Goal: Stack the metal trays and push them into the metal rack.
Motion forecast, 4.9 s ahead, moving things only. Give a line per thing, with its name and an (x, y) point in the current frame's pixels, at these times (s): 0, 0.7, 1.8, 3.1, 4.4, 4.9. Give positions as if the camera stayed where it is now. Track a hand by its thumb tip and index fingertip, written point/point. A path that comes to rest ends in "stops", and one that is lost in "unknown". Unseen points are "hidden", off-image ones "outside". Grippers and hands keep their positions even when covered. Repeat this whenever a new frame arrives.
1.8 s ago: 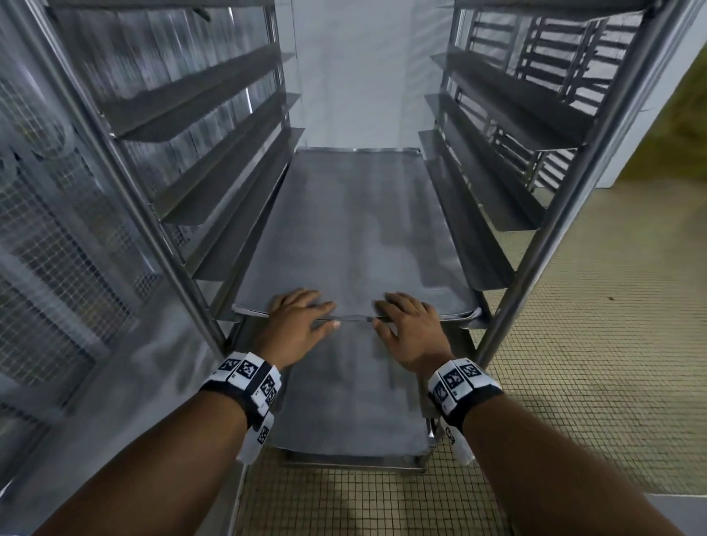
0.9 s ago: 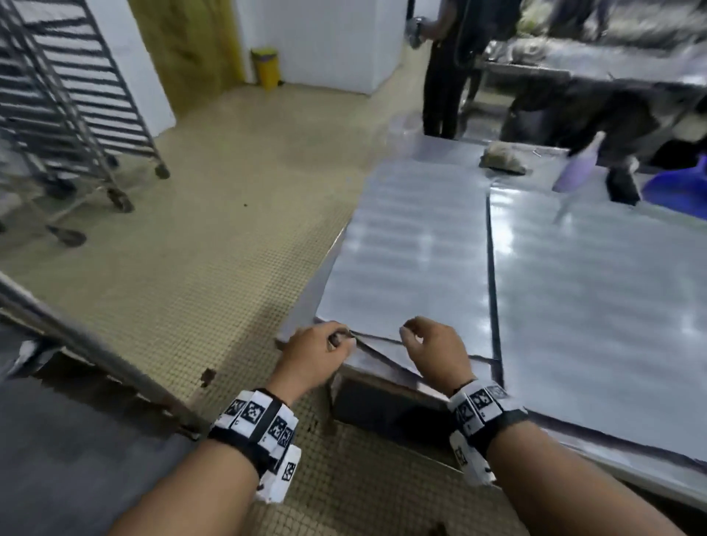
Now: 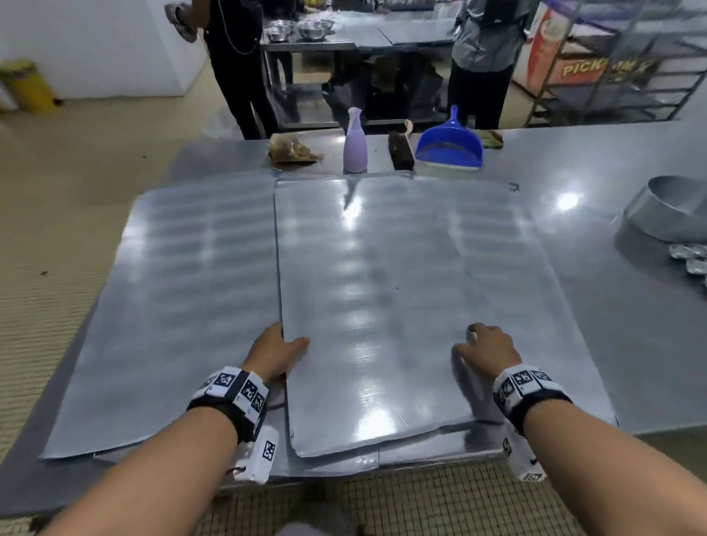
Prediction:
flat metal tray: (376, 304) (364, 279) (481, 261) (524, 247) (558, 286) (596, 308)
flat metal tray: (519, 293) (519, 293) (519, 293) (519, 293) (519, 293) (476, 418)
left hand: (309, 339)/(299, 330) (299, 283)/(290, 274) (372, 262)/(358, 250) (410, 265)/(402, 271) (508, 393)/(472, 347) (535, 436)/(516, 427)
right hand: (458, 346)/(469, 334) (453, 286)/(469, 280) (536, 272)/(540, 261) (571, 273)/(564, 267) (599, 389)/(599, 376) (592, 441)/(601, 431)

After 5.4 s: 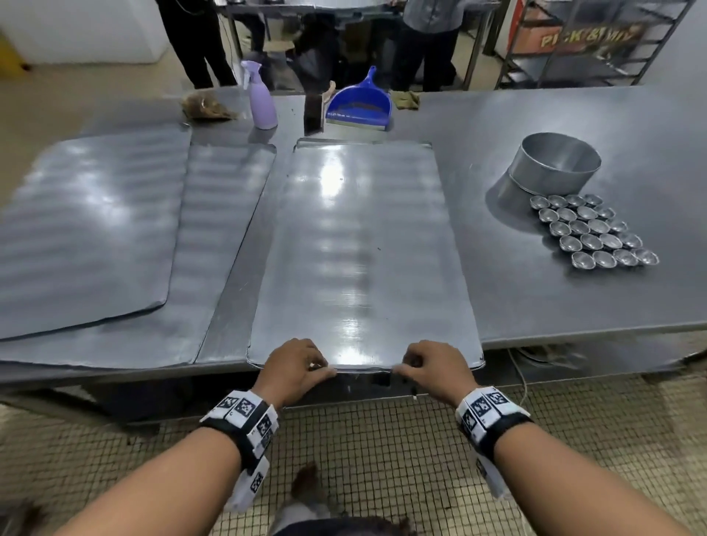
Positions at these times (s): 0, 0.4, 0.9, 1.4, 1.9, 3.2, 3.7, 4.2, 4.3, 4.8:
flat metal tray: (365, 245) (375, 265) (377, 281) (383, 301) (380, 295) (391, 332) (375, 305) (217, 195) (150, 172) outside
left hand: (338, 368)/(327, 366) (290, 364)/(262, 353) (290, 393)/(256, 368) (300, 436)/(265, 379) (285, 357)/(264, 365) (276, 395)/(268, 402) (254, 382)/(247, 385) (58, 312)/(52, 321) outside outside
right hand: (392, 366)/(406, 368) (466, 355)/(489, 346) (469, 382)/(484, 369) (486, 402)/(497, 375) (483, 341)/(496, 344) (507, 378)/(509, 385) (503, 347)/(502, 352) (379, 225)/(385, 227) (335, 204)/(342, 209) (43, 173)/(75, 178)

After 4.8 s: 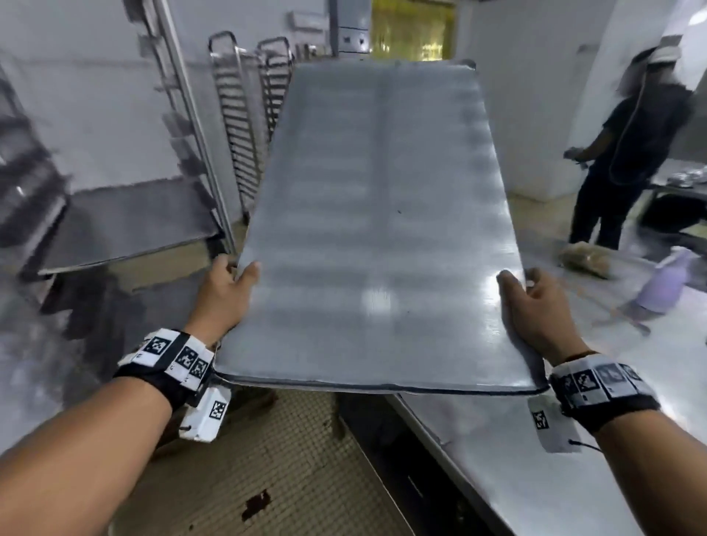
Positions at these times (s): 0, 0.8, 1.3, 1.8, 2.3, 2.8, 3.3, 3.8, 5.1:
flat metal tray: (383, 216) (185, 306) (131, 327) (111, 345) (124, 343) (111, 308) (110, 275) (114, 233) (73, 226)
left hand: (260, 261)/(244, 273) (16, 446)/outside outside outside outside outside (1, 358)/outside (21, 295)/outside (33, 315)/(22, 309)
right hand: (502, 272)/(508, 281) (312, 305)/(333, 294) (263, 329)/(292, 312) (245, 346)/(282, 326) (252, 340)/(286, 334) (228, 311)/(265, 303) (223, 289)/(251, 285) (205, 246)/(228, 253) (155, 282)/(178, 273)

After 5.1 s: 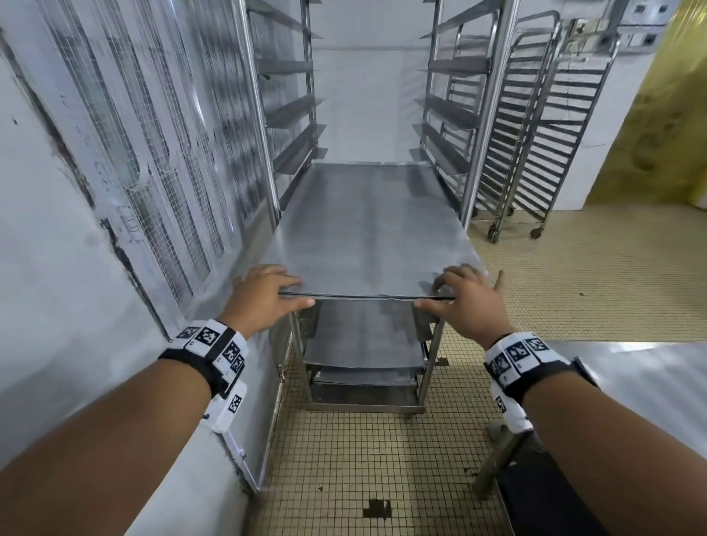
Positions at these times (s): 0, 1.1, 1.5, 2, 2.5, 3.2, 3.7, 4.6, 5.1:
flat metal tray: (370, 223) (381, 172) (378, 163) (367, 158) (360, 163) hidden hidden hidden hidden
flat metal tray: (657, 398) (657, 398) (657, 398) (657, 398) (657, 398) (657, 398) outside outside outside
left hand: (315, 301)/(301, 284) (347, 222)/(341, 221) (345, 209)/(340, 210) (344, 207)/(339, 208) (400, 220)/(397, 219) (625, 391)/(620, 372) (609, 376)/(590, 362) (681, 362)/(683, 360) outside/(695, 363)
right hand: (417, 301)/(434, 294) (400, 225)/(402, 220) (396, 212)/(397, 209) (392, 207)/(393, 204) (420, 230)/(423, 231) outside outside outside outside

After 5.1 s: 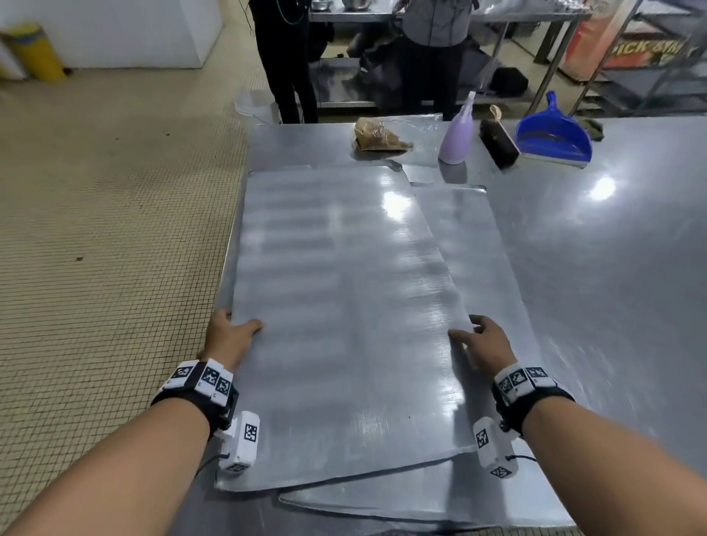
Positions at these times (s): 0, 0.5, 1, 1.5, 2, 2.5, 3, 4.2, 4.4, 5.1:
flat metal tray: (342, 309) (395, 306) (401, 308) (404, 305) (406, 289) (405, 279) (423, 287) (422, 311) (427, 322) (425, 329)
flat metal tray: (481, 276) (481, 276) (481, 276) (481, 276) (481, 276) (481, 276) (478, 468) hidden hidden hidden
left hand: (263, 319)/(244, 312) (324, 301)/(311, 290) (327, 301)/(320, 305) (329, 313)/(322, 324) (387, 338)/(370, 335) (472, 439)/(435, 391) (500, 523)/(473, 481) outside outside/(504, 531) outside
right hand: (452, 333)/(463, 322) (515, 346)/(529, 339) (511, 349)/(534, 337) (527, 347)/(543, 333) (567, 329)/(570, 325) (559, 407)/(553, 389) (576, 517)/(580, 481) outside (684, 512)/(679, 487) outside

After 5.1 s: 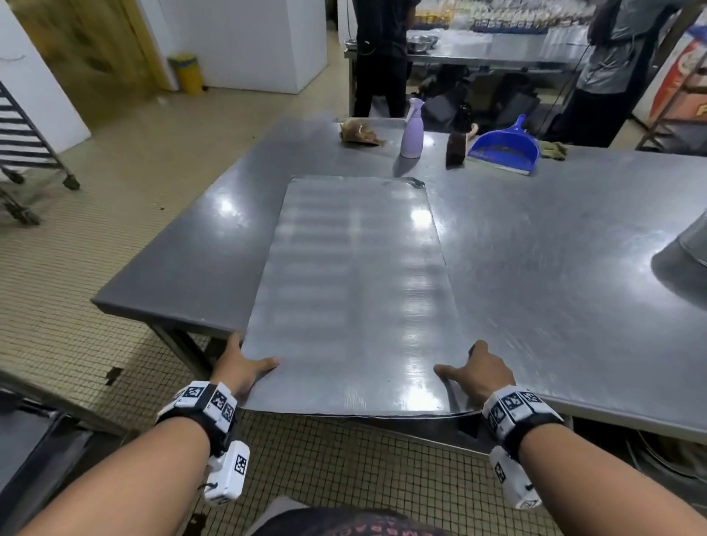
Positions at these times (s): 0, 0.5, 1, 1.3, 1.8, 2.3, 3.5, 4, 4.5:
flat metal tray: (358, 285) (372, 291) (371, 309) (373, 333) (389, 348) (416, 346) outside hidden outside
left hand: (279, 362)/(253, 341) (293, 375)/(260, 353) (288, 398)/(273, 351) (275, 427)/(269, 372) (297, 407)/(278, 380) (302, 392)/(296, 395) outside unknown
right hand: (434, 368)/(472, 356) (454, 382)/(490, 364) (457, 426)/(485, 405) (454, 482)/(479, 417) (492, 421)/(498, 420) (535, 387)/(556, 417) (266, 280)/(281, 272) outside/(2, 361) outside

